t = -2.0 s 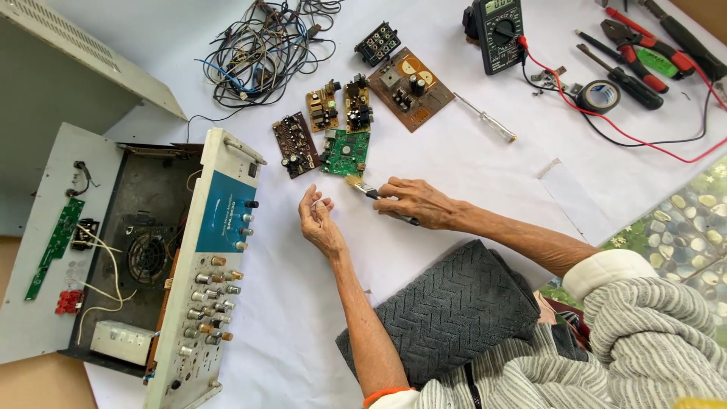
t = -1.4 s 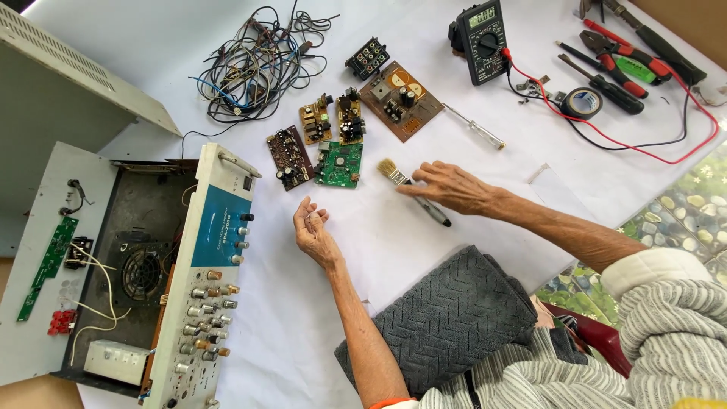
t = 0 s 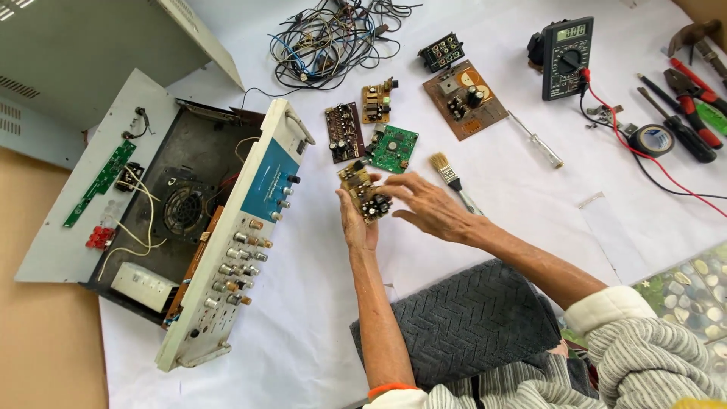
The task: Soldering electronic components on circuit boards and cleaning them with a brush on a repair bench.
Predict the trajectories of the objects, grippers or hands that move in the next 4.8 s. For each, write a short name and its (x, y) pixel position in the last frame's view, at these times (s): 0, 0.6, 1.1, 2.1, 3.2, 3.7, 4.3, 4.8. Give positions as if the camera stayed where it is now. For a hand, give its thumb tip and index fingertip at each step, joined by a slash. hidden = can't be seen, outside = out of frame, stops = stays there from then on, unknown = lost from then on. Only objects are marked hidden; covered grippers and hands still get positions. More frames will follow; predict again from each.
small paintbrush with black handle: (458, 187) (457, 186) (353, 155) (357, 134) (369, 147) (373, 145) (376, 146) (369, 151)
long yellow circuit board with black components: (365, 191) (351, 194) stops
left hand: (335, 190)/(354, 170) (326, 194)/(336, 173) (324, 195)/(335, 175) (327, 194)/(333, 177) (330, 194)/(340, 176) stops
right hand: (393, 213)/(378, 190) (466, 201)/(454, 183) (382, 161)/(360, 155) (359, 165)/(346, 143) (359, 148)/(361, 146) (362, 137)/(367, 142) (374, 134)/(374, 144) (358, 146)/(360, 150)

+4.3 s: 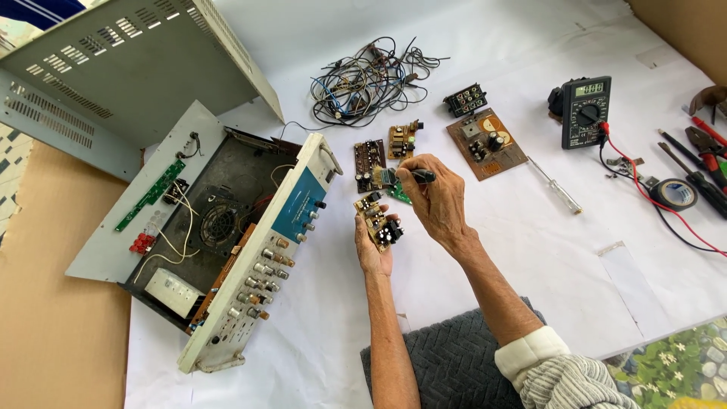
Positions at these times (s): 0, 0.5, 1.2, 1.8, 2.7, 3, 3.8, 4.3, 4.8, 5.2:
small paintbrush with black handle: (403, 176) (397, 181) (388, 185) (382, 184) (383, 190) (380, 193) (398, 176) (390, 183) stops
long yellow circuit board with black components: (378, 223) (379, 222) (378, 224) (381, 220) (376, 223) (375, 224) (366, 222) stops
left hand: (356, 217)/(369, 204) (357, 217)/(369, 204) (356, 216)/(368, 202) (360, 216)/(368, 202) (353, 219)/(363, 203) (352, 219)/(361, 205) (344, 222)/(351, 205) (341, 225)/(352, 207) (345, 223)/(352, 205) (346, 222)/(352, 205)
right hand: (401, 166)/(401, 175) (386, 175)/(388, 179) (382, 176)/(384, 179) (376, 181)/(376, 180) (380, 182)/(380, 186) (380, 183)/(381, 190) (404, 160)/(399, 171) (382, 179)/(389, 175) (380, 181)/(386, 180) (384, 184)/(388, 184)

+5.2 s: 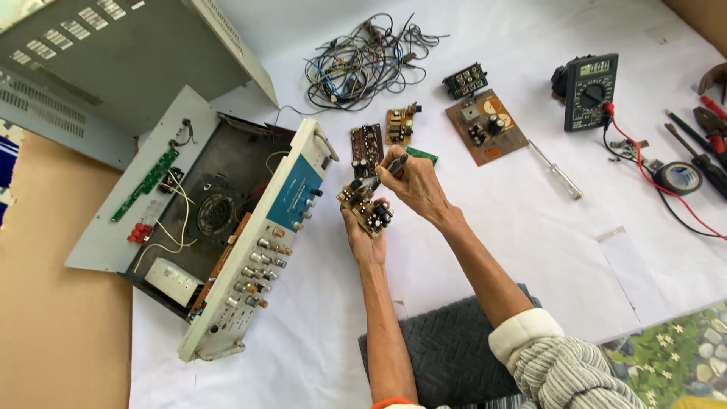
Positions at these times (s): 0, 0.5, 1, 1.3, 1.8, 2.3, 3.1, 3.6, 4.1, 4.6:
small paintbrush with black handle: (384, 174) (387, 169) (373, 182) (377, 176) (381, 180) (376, 187) (366, 195) stops
long yellow circuit board with black components: (365, 209) (362, 208) (365, 208) (368, 210) (359, 211) (353, 212) stops
left hand: (342, 209)/(348, 192) (340, 209)/(347, 192) (345, 208)/(348, 192) (347, 208)/(352, 192) (337, 212)/(341, 197) (330, 211)/(331, 197) (330, 217)/(327, 203) (328, 216)/(328, 201) (327, 219)/(330, 203) (329, 219)/(334, 202)
right hand: (379, 170)/(384, 170) (386, 165)/(388, 161) (366, 178)/(367, 182) (369, 172)/(369, 173) (379, 172)/(381, 177) (366, 180)/(373, 188) (350, 200)/(357, 194) (355, 192)/(364, 191) (361, 201)/(365, 200) (357, 197)/(360, 195)

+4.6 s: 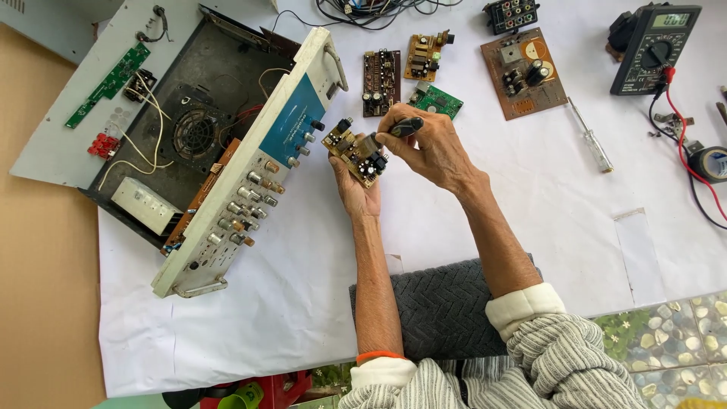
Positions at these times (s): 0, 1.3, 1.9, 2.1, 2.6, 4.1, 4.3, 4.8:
small paintbrush with black handle: (389, 135) (398, 133) (402, 128) (402, 127) (410, 121) (412, 109) (414, 110) (420, 110)
long yellow circuit board with black components: (354, 153) (373, 150) stops
left hand: (332, 157)/(339, 139) (349, 144)/(349, 126) (350, 146)/(351, 128) stops
right hand: (377, 136)/(381, 134) (377, 126)/(391, 138) (383, 123)/(400, 141) (384, 122)/(402, 139) (390, 110)/(399, 132) (414, 87)/(412, 101) stops

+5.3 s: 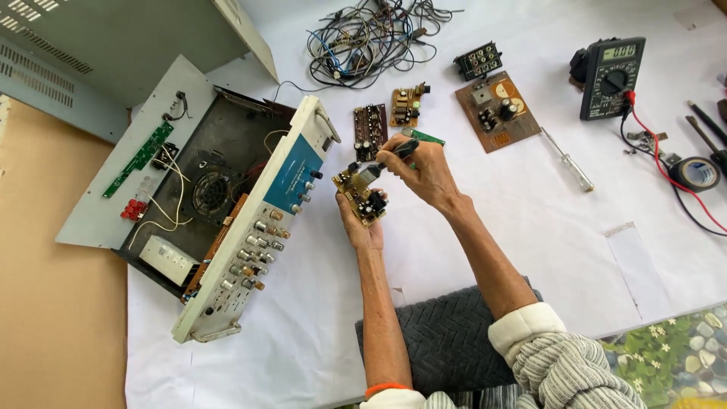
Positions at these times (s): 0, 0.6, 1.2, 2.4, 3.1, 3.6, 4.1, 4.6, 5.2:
small paintbrush with black handle: (385, 162) (383, 158) (380, 156) (397, 148) (403, 151) (399, 150) (400, 149) (398, 145) (392, 150)
long yellow circuit board with black components: (360, 193) (355, 194) (367, 194) (376, 178) (371, 173) (370, 172) (364, 175) (360, 183) (365, 186)
left hand: (339, 194)/(349, 179) (334, 196)/(342, 181) (345, 192)/(356, 180) (347, 193)/(369, 173) (355, 193)/(369, 172) (362, 194)/(365, 174) (342, 196)/(360, 178) (328, 205)/(354, 179) (368, 187)/(358, 176)
right hand: (376, 148)/(379, 155) (379, 151)/(381, 155) (372, 158)/(369, 155) (387, 155)/(388, 144) (388, 154)/(396, 146) (385, 151)/(394, 147) (387, 148)/(393, 148) (387, 144)/(392, 143) (388, 139)/(386, 144)

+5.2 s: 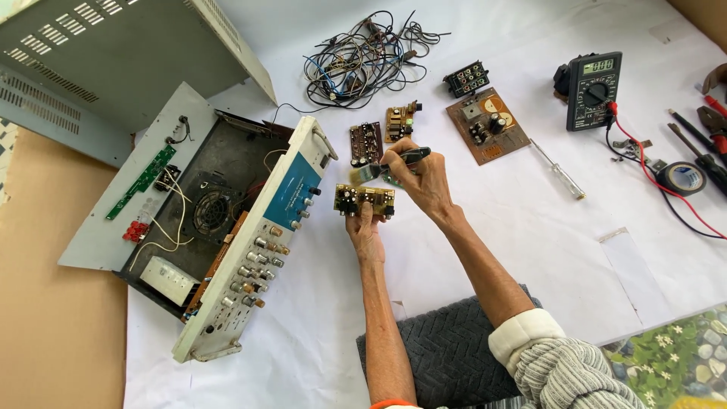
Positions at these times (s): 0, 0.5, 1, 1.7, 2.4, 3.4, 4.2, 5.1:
small paintbrush with black handle: (390, 165) (388, 169) (380, 170) (399, 169) (389, 173) (375, 179) (392, 162) (377, 177)
long yellow circuit board with black components: (365, 201) (370, 202) (383, 205) (398, 212) (349, 197) (356, 199) (352, 215) (353, 213)
left hand: (367, 202)/(358, 192) (374, 203)/(365, 195) (390, 207)/(382, 196) (400, 217)/(394, 198) (325, 218)/(332, 195) (344, 207)/(337, 193) (324, 218)/(340, 198) (327, 216)/(343, 199)
right hand: (385, 154)/(383, 160) (381, 162)/(382, 168) (371, 172)/(367, 171) (382, 179)/(383, 175) (374, 185)/(373, 179) (364, 171)/(366, 175) (385, 164)/(387, 159) (367, 176)/(372, 173)

